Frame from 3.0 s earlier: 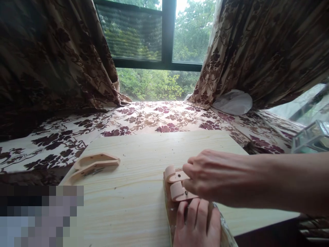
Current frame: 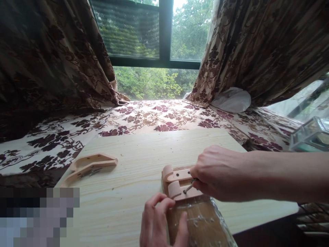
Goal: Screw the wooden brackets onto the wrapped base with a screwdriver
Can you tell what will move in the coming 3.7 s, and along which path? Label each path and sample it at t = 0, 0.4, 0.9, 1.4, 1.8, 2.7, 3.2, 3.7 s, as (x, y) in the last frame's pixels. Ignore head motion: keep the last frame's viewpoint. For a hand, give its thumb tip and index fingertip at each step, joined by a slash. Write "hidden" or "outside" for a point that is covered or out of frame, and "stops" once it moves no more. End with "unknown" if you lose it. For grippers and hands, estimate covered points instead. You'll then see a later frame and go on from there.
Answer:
left hand: (176, 209)/(173, 202) (178, 198)/(175, 180) stops
right hand: (200, 180)/(211, 185) (193, 181)/(197, 188) (193, 188)/(200, 195) (201, 180)/(204, 185) (193, 189)/(204, 196) (193, 183)/(201, 192) (190, 186)/(201, 195) (194, 176)/(204, 181)

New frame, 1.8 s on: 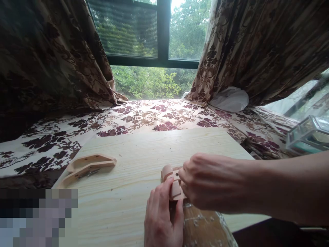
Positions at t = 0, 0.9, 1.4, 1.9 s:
right hand: (193, 188)/(203, 195) (193, 183)/(201, 191) (189, 186)/(201, 194) (193, 175)/(203, 180)

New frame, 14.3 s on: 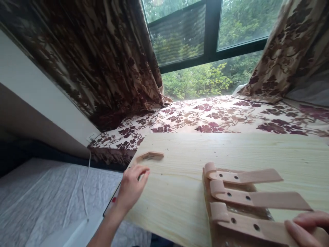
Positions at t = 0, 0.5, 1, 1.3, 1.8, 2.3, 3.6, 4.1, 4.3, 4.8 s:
black-handled screwdriver: hidden hidden hidden outside outside outside (301, 229) hidden hidden hidden
wooden bracket: hidden hidden hidden (257, 220) (273, 220) (276, 221) (274, 223) (272, 227) (272, 226) (275, 226)
small metal screw: hidden hidden (164, 165) (236, 201) hidden hidden hidden hidden hidden hidden

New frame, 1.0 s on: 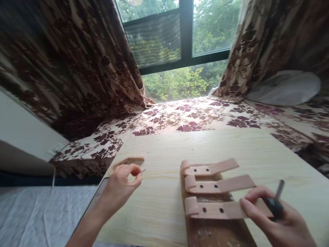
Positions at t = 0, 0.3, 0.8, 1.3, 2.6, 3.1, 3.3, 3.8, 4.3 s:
black-handled screwdriver: hidden (274, 203) (271, 200) (272, 200) (249, 208) hidden hidden hidden (242, 201)
wooden bracket: hidden (223, 208) (234, 205) (236, 205) (235, 207) (234, 211) (234, 210) (236, 209) (237, 208)
small metal screw: (143, 171) (201, 195) hidden hidden hidden hidden hidden hidden hidden
left hand: (141, 173)/(141, 175) (190, 191)/(198, 202) (227, 200)/(226, 215) (227, 199)/(230, 213) (229, 205)/(225, 214) (228, 203)/(224, 216) (226, 202)/(226, 213) (231, 195)/(232, 208) (231, 200)/(233, 206)

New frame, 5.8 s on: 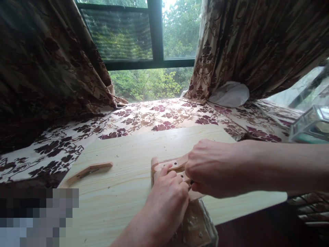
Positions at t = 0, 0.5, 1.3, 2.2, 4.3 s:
left hand: (187, 187)/(190, 198) (192, 185)/(196, 189) (192, 179)/(196, 185) (189, 188)/(191, 196) (191, 184)/(192, 194)
right hand: (198, 183)/(208, 185) (194, 181)/(207, 189) (195, 179)/(204, 191) (195, 182)/(201, 184) (195, 179)/(203, 192)

